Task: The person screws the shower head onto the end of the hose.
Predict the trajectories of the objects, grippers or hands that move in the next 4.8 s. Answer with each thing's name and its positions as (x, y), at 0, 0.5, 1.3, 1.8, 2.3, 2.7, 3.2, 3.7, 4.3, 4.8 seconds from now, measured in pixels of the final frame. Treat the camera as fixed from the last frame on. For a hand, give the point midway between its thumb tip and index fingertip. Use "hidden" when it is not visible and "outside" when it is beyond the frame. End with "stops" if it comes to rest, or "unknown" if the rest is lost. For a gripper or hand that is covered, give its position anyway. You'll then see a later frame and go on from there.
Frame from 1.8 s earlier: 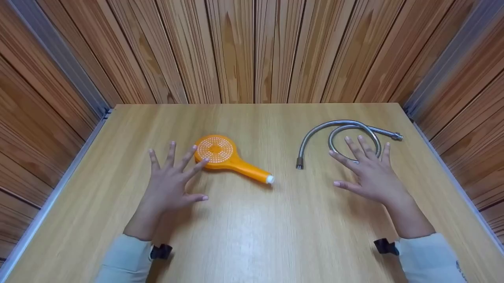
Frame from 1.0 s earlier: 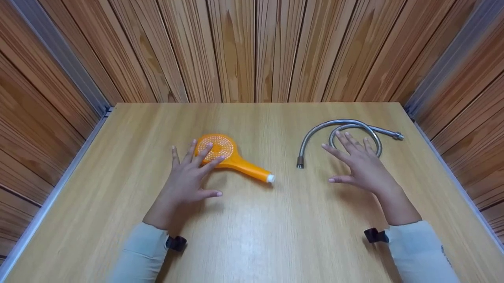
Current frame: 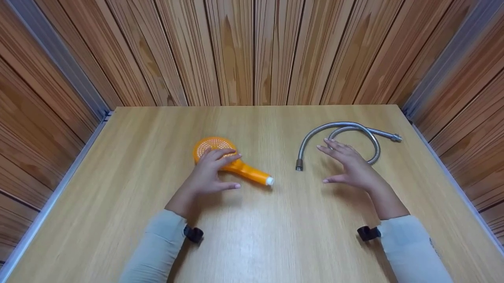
orange shower head: (229, 162) (229, 162) (226, 163) (223, 165) (222, 165) (220, 166) (220, 166) (219, 167) (219, 172) (221, 172)
right hand: (324, 165) (320, 166) (312, 160) (303, 159) (301, 167) (296, 170) (299, 167) (296, 169) (296, 168) (293, 170)

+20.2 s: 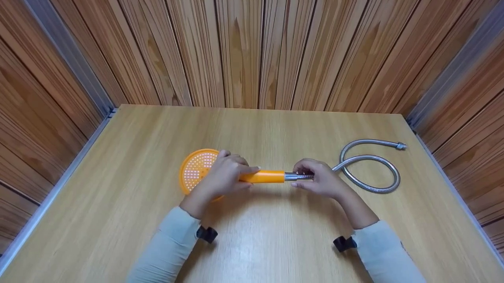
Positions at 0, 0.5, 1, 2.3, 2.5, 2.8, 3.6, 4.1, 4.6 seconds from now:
right hand: (296, 180) (295, 179) (295, 180) (294, 180) (293, 181) (293, 182) (306, 174) stops

